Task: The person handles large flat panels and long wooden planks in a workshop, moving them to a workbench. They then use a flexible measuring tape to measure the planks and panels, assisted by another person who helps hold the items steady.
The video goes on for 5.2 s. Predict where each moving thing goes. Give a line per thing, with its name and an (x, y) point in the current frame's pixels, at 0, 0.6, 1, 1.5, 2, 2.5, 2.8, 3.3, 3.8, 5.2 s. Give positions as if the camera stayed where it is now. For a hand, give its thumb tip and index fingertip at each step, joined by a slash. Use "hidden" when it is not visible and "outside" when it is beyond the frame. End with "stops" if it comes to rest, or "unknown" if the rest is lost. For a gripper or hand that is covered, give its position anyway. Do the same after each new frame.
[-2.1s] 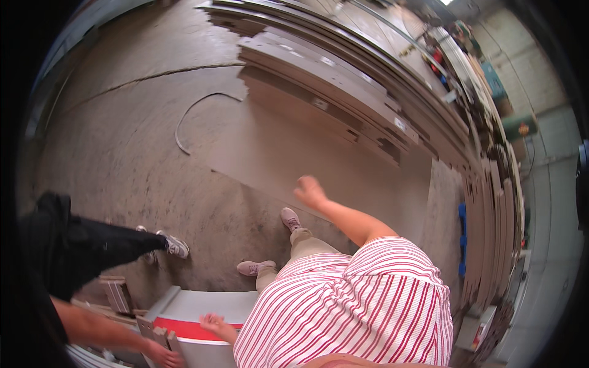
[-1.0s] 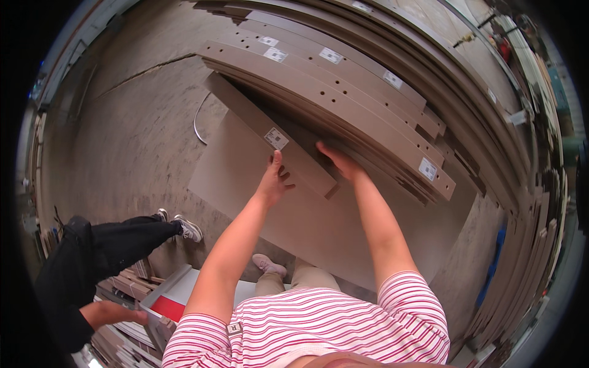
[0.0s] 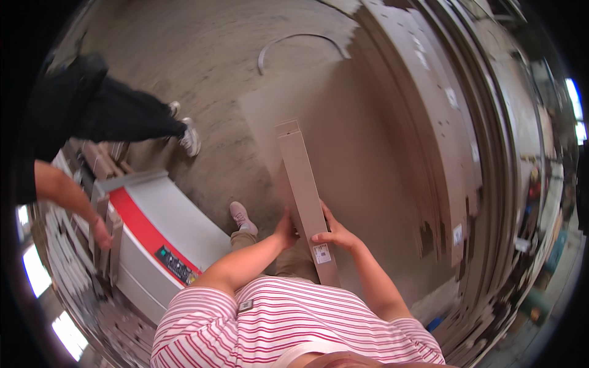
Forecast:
bunch of short brown planks: (306, 201) (220, 235) (147, 276) (130, 280) (123, 260) (123, 251) (122, 255) (118, 260) (117, 269) (117, 267)
white plastic strap: hidden (177, 297) (177, 297) (177, 297) (177, 297) (177, 297) (177, 297) (177, 297) (177, 297) outside
left hand: (290, 207)/(304, 211) (246, 228)/(253, 221) (168, 257)/(168, 244) (141, 286)/(140, 267) (131, 254)/(141, 254) (137, 249)/(147, 258) (141, 251)/(146, 265) (134, 246)/(142, 262) (128, 255)/(135, 270) (187, 348)/(182, 348)
right hand: (318, 239)/(322, 201) (259, 260)/(248, 221) (165, 278)/(152, 255) (121, 271)/(124, 267) (116, 248)/(113, 248) (128, 192)/(134, 179) (124, 202)/(132, 191) (109, 197)/(114, 182) (106, 214)/(105, 205) (154, 316)/(155, 314)

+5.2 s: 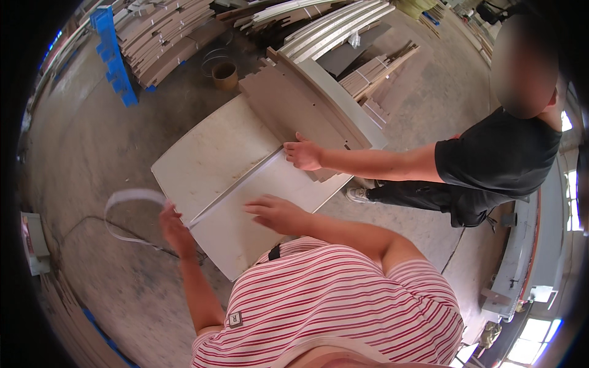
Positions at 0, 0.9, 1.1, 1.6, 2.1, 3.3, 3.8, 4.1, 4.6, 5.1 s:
white plastic strap: (124, 195) (268, 148) (263, 144) (245, 140) (239, 138) (297, 135) (297, 135) (297, 135) (297, 135) (302, 142)
left hand: (173, 216)/(171, 205) (163, 239)/(161, 229) (151, 237)/(148, 226) (149, 234)/(150, 224) (175, 209)/(176, 199) (250, 228)/(240, 219) (239, 249)/(227, 241) (240, 249)/(228, 242) (238, 248)/(228, 242) (209, 247)/(197, 249)
right hand: (258, 222)/(254, 218) (361, 97)/(356, 94) (347, 103)/(343, 102) (329, 115)/(329, 108) (330, 109)/(328, 110) (349, 119)/(350, 110) (306, 143)/(305, 126) (306, 144)/(306, 127) (307, 143)/(307, 127) (314, 148)/(316, 133)

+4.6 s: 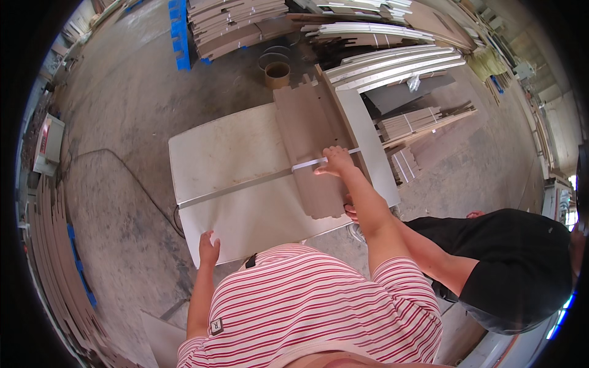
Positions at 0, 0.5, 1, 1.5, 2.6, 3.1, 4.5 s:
bunch of short brown planks: (306, 153) (306, 157) (317, 190) stops
bunch of short brown drilled planks: (336, 135) (338, 140) (349, 170) stops
white plastic strap: (313, 162) (316, 170) (332, 207) (340, 201) stops
white plastic strap: hidden hidden (240, 187) (246, 187) (252, 165) (310, 146) (296, 139)
left hand: (217, 241)/(211, 232) (195, 228)/(184, 225) (161, 202)/(178, 200) (200, 201)/(196, 197) (231, 135)/(245, 108) (146, 152)/(176, 131) (132, 176)/(156, 151)
right hand: (318, 173)/(325, 157) (323, 181)/(331, 167) (337, 215)/(343, 200) (317, 199)/(319, 193) (311, 163)/(315, 151) (399, 139)/(395, 135) (362, 143)/(361, 137)

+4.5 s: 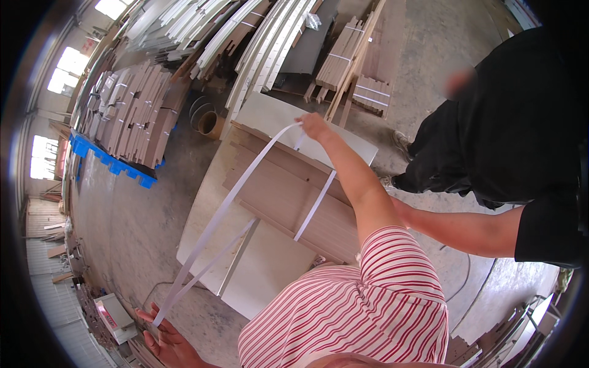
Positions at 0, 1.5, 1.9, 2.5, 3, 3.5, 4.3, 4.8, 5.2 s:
white plastic strap: (225, 202) (253, 200) (261, 171) hidden hidden hidden hidden hidden hidden
bunch of long brown drilled planks: hidden hidden outside outside outside outside (373, 350) (347, 309) (326, 251)
left hand: (147, 332)/(149, 306) (199, 250)/(213, 236) (227, 199)/(237, 196) (358, 272)/(356, 274) (401, 349)/(400, 347) outside/(431, 362) (373, 351)/(370, 337) (334, 284)/(333, 277) (306, 206)/(291, 218)
right hand: (301, 128)/(297, 124) (329, 192)/(330, 182) (356, 287)/(357, 277) (385, 357)/(381, 354) outside outside outside (396, 350)/(394, 340) (401, 280)/(395, 276)

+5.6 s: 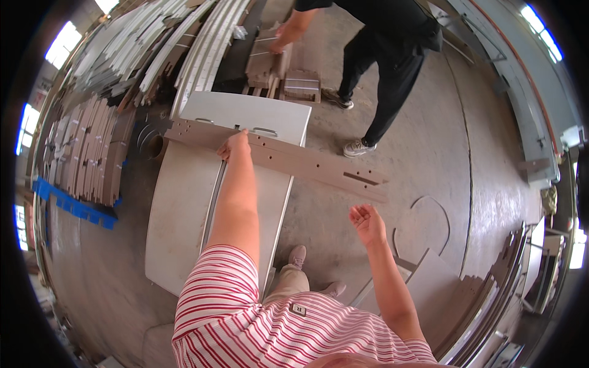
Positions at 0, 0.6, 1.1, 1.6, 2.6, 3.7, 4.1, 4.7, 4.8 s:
bunch of long brown drilled planks: (276, 156) (324, 175) stops
bunch of long brown drilled planks: (438, 333) (438, 333) (435, 330) (435, 323) (422, 313) (275, 173) (276, 193) stops
thin bunch of long brown planks: hidden hidden hidden (419, 339) (419, 339) (419, 339) (419, 339) (425, 321) (425, 323)
left hand: (245, 133)/(225, 156) (260, 171)/(252, 157) (394, 297)/(390, 292) (452, 309)/(445, 308) (416, 321)/(413, 318) (226, 178)/(215, 163) (301, 227)/(291, 212) (406, 298)/(406, 292) (407, 302)/(407, 296)
right hand: (367, 207)/(364, 207) (372, 321)/(369, 321) (404, 367)/(395, 365) (392, 364)/(390, 360) outside/(393, 365) (370, 220)/(362, 216) (397, 323)/(397, 324) outside outside

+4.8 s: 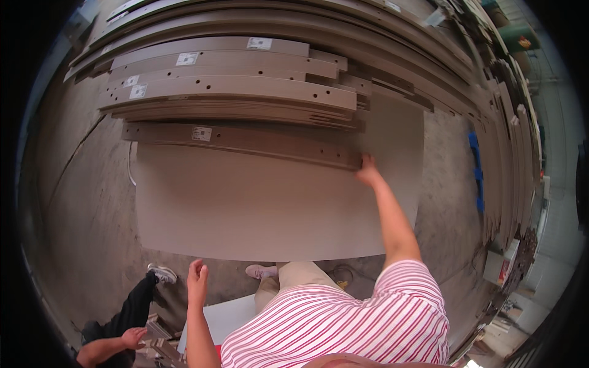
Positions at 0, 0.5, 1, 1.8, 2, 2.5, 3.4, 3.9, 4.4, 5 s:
thin bunch of long brown planks: (244, 142) (228, 165) (247, 231) outside outside outside outside stops
white plastic strap: hidden hidden hidden (288, 353) (288, 353) (288, 353) (280, 344) outside outside outside
left hand: (205, 269)/(201, 263) (213, 189)/(218, 192) (236, 237)/(235, 227) outside outside outside (325, 346)/(337, 338) outside outside outside
right hand: (355, 172)/(362, 155) (317, 206)/(312, 184) (379, 228)/(376, 222) (219, 342)/(208, 348) (211, 349)/(203, 350) (195, 360)/outside (205, 359)/outside outside outside outside

